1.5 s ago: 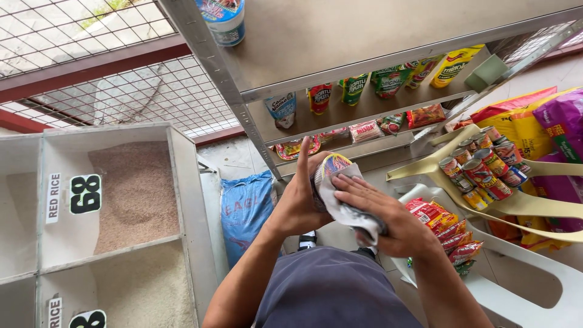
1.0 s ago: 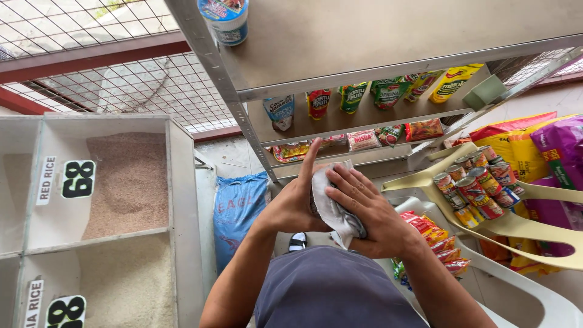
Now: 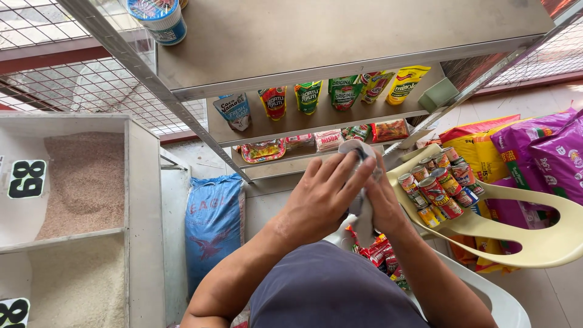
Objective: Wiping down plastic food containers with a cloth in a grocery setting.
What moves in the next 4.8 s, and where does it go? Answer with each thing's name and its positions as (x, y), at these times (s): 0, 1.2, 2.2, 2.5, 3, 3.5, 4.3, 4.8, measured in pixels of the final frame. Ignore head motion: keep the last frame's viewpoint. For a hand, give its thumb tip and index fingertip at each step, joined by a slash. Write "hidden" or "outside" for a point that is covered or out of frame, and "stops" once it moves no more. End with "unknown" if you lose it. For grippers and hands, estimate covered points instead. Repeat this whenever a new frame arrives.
white and blue plastic noodle cup: (351, 187) (304, 197) (280, 209) (297, 199) (349, 216) (377, 236) (371, 231) (356, 212)
grey and white cloth: (359, 178) (334, 173) (296, 217) (300, 219) (362, 232) (394, 226) (377, 213) (370, 232)
left hand: (349, 195)/(366, 154) (311, 233)/(296, 143) (282, 239)/(290, 154) (298, 231)/(301, 140) (344, 258)/(365, 159) (379, 269)/(379, 169) (384, 264)/(357, 168) (369, 235)/(345, 160)
right hand: (369, 176)/(363, 148) (327, 155)/(322, 148) (301, 191)/(305, 161) (308, 243)/(302, 207) (374, 253)/(365, 214) (396, 201)/(380, 181) (379, 194)/(362, 178) (381, 245)/(366, 222)

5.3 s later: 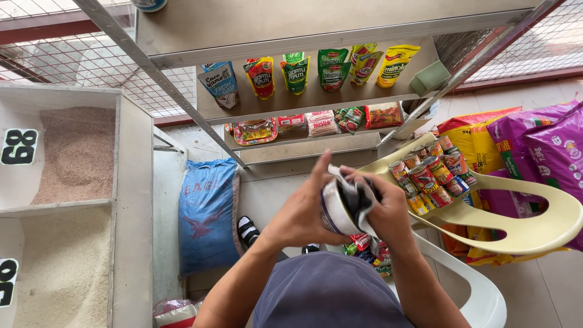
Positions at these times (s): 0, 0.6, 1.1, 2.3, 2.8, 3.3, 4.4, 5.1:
white and blue plastic noodle cup: (336, 207) (332, 179) (344, 195) (350, 204) (328, 190) (336, 196) (332, 193) (348, 190)
grey and white cloth: (360, 198) (342, 202) (370, 209) (364, 196) (342, 198) (349, 196) (348, 204) (364, 191)
left hand: (344, 237)/(321, 145) (346, 201)/(317, 124) (349, 227)/(334, 143) (356, 237)/(348, 155) (347, 224)/(310, 136) (354, 230)/(325, 145) (350, 227)/(320, 144) (361, 221)/(341, 138)
right hand: (356, 182)/(345, 178) (354, 214)/(344, 190) (367, 187)/(351, 174) (359, 176)/(351, 164) (359, 201)/(339, 181) (369, 206)/(344, 186) (353, 208)/(341, 179) (361, 212)/(361, 179)

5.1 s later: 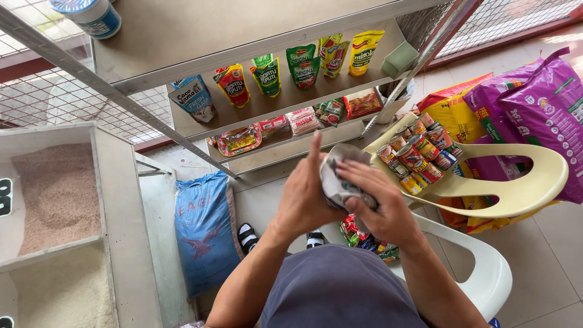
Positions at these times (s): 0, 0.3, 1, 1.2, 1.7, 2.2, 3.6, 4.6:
white and blue plastic noodle cup: (332, 182) (335, 192) (329, 185) (336, 200) (298, 186) (260, 196) (237, 174) (256, 160)
grey and white cloth: (346, 180) (351, 190) (344, 189) (351, 190) (312, 183) (285, 186) (238, 188) (266, 178)
left hand: (350, 210)/(315, 133) (354, 224)/(320, 137) (344, 216)/(313, 135) (347, 228)/(324, 142) (306, 214)/(289, 127) (265, 225)/(262, 133) (252, 214)/(229, 122) (271, 198)/(243, 105)
right hand: (347, 203)/(342, 170) (352, 202)/(345, 171) (349, 213)/(335, 171) (341, 185)/(335, 157) (298, 194)/(306, 155) (268, 188)/(285, 157) (222, 209)/(240, 167) (255, 209)/(261, 177)

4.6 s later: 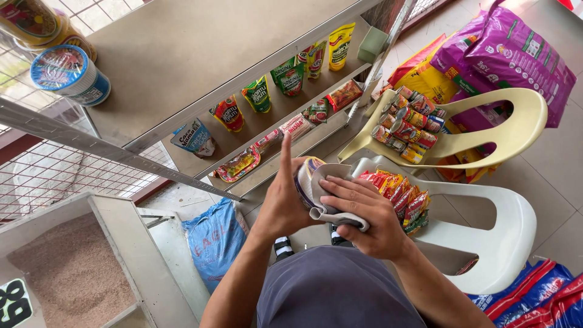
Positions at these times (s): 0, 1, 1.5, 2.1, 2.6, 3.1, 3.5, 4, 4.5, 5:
white and blue plastic noodle cup: (309, 182) (306, 189) (293, 184) (294, 190) (292, 196) (292, 208) (303, 219) (313, 218) (342, 195) (367, 184)
grey and white cloth: (332, 196) (328, 190) (316, 191) (329, 195) (317, 189) (312, 208) (324, 221) (326, 204) (355, 180) (381, 167)
left hand: (332, 214)/(281, 134) (326, 220)/(269, 139) (324, 212)/(261, 143) (320, 219)/(259, 147) (316, 228)/(263, 142) (311, 240)/(266, 153) (316, 255)/(278, 166) (334, 248)/(290, 160) (364, 224)/(315, 142) (387, 211)/(339, 132)
right hand: (336, 229)/(325, 196) (339, 202)/(323, 188) (330, 210)/(315, 196) (343, 214)/(326, 203) (324, 215)/(311, 203) (311, 209)/(305, 195) (325, 237)/(322, 217) (334, 218)/(319, 198) (360, 192)/(347, 178) (381, 183)/(364, 161)

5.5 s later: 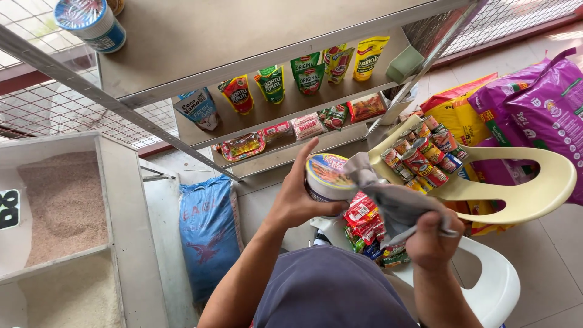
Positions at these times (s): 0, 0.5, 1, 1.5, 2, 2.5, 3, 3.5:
white and blue plastic noodle cup: (329, 178) (327, 171) (328, 183) (265, 169) (226, 173) (226, 190) (258, 180) (288, 182)
grey and white cloth: (396, 202) (346, 180) (370, 183) (275, 183) (247, 182) (209, 198) (280, 190) (330, 176)
left hand: (344, 212)/(318, 137) (322, 164)/(353, 171) (319, 186)/(328, 175) (259, 165)/(275, 141) (225, 179)/(233, 151) (214, 152)/(250, 166) (236, 166)/(270, 164) (247, 175)/(259, 139)
right hand: (423, 221)/(399, 197) (325, 229)/(321, 201) (358, 180)/(373, 162) (256, 221)/(259, 190) (241, 179)/(253, 160) (209, 232)/(204, 188) (248, 200)/(292, 173) (327, 193)/(315, 165)

